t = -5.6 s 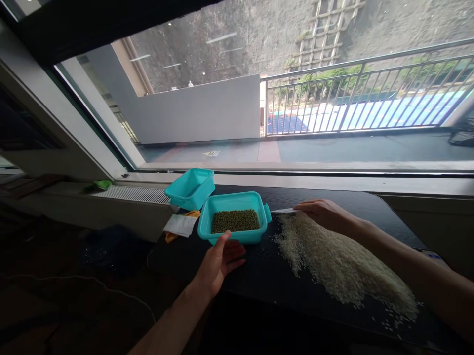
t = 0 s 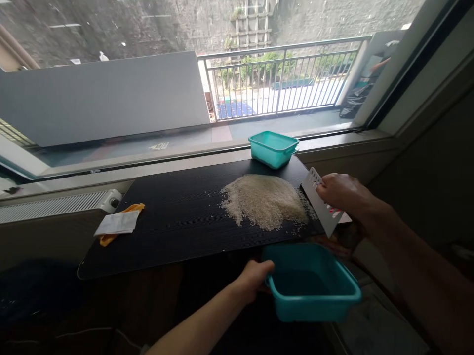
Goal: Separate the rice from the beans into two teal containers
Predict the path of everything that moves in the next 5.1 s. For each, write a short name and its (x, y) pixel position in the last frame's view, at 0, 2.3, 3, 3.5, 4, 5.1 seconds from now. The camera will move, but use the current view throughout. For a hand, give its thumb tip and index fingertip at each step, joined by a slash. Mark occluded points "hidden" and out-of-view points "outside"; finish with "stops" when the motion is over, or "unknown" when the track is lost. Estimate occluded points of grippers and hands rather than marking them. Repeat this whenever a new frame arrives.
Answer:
empty teal container: (311, 282) (313, 266) (303, 277) (311, 266) (320, 265) (318, 265)
white slotted plastic scraper: (322, 200) (317, 201) (300, 240) (312, 217) (347, 234) (325, 236)
left hand: (273, 268)/(274, 267) (272, 254)/(273, 257) (273, 252)/(275, 249) (272, 252)/(272, 251) (280, 252)/(281, 255) (282, 252)/(282, 255)
right hand: (314, 187)/(321, 190) (324, 202)/(320, 200) (328, 253)/(307, 240) (332, 227)/(323, 219) (350, 229)/(344, 219) (359, 256)/(338, 238)

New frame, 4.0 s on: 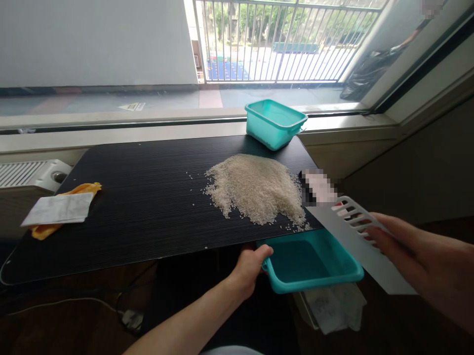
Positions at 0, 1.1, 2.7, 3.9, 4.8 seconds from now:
empty teal container: (311, 260) (311, 260) (308, 261) (306, 262) (291, 269)
white slotted plastic scraper: (359, 242) (331, 242) hidden (328, 235) (263, 199)
left hand: (271, 248)/(271, 249) (274, 249)/(273, 250) (271, 250)/(270, 253) (267, 250)/(267, 253) (261, 249)/(261, 243)
right hand: (367, 239)/(356, 221) (372, 272)/(349, 247) unknown

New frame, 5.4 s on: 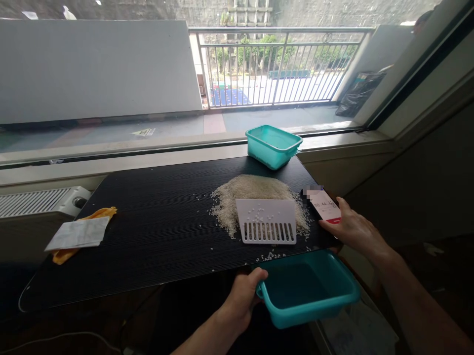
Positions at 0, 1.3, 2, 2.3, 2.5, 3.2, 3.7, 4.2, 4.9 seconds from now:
empty teal container: (308, 288) (310, 285) (299, 274) (298, 277) (297, 280) (294, 288) (303, 287) (299, 284) (294, 283)
white slotted plastic scraper: (267, 221) (267, 221) (267, 221) (267, 221) (267, 221) (267, 221) (265, 221) (267, 216) (260, 214)
smartphone with lit screen: (324, 205) (306, 171) (274, 173) (122, 220) (69, 239) (80, 251) stops
right hand: (322, 217)/(337, 198) (302, 171)/(310, 166) (264, 176)/(281, 146) (111, 240)/(135, 193) (61, 257)/(84, 235) (250, 214)/(248, 192) (285, 240)/(268, 208) (289, 232)/(271, 212) (296, 216)/(277, 209)

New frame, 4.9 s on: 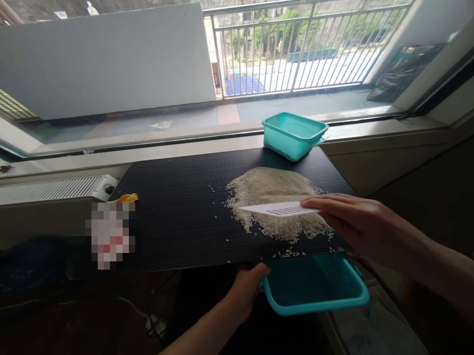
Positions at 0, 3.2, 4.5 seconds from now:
empty teal container: (313, 284) (344, 291) (327, 290)
white slotted plastic scraper: (280, 209) hidden (368, 274)
left hand: (268, 267)/(266, 257) (299, 272)/(298, 274) (284, 273)/(284, 274)

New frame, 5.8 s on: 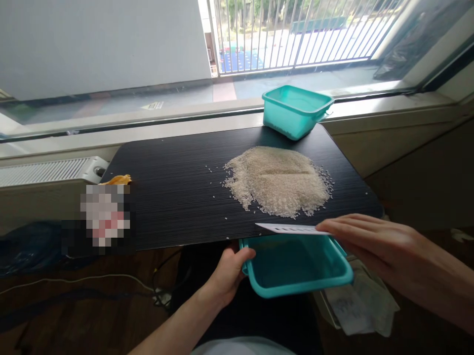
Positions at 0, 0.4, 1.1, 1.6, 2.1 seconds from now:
empty teal container: (295, 264) (282, 265) (292, 267) (350, 256) (358, 254)
white slotted plastic scraper: (293, 229) (259, 219) (295, 225) (404, 185) (384, 183)
left hand: (256, 250)/(258, 244) (241, 253)/(244, 243) (249, 252)/(251, 249) (303, 243)/(301, 249) (310, 242)/(308, 245)
right hand: (349, 249)/(322, 238) (301, 233)/(280, 222) (351, 244)/(323, 227) (435, 188)/(420, 181) (408, 196)/(395, 193)

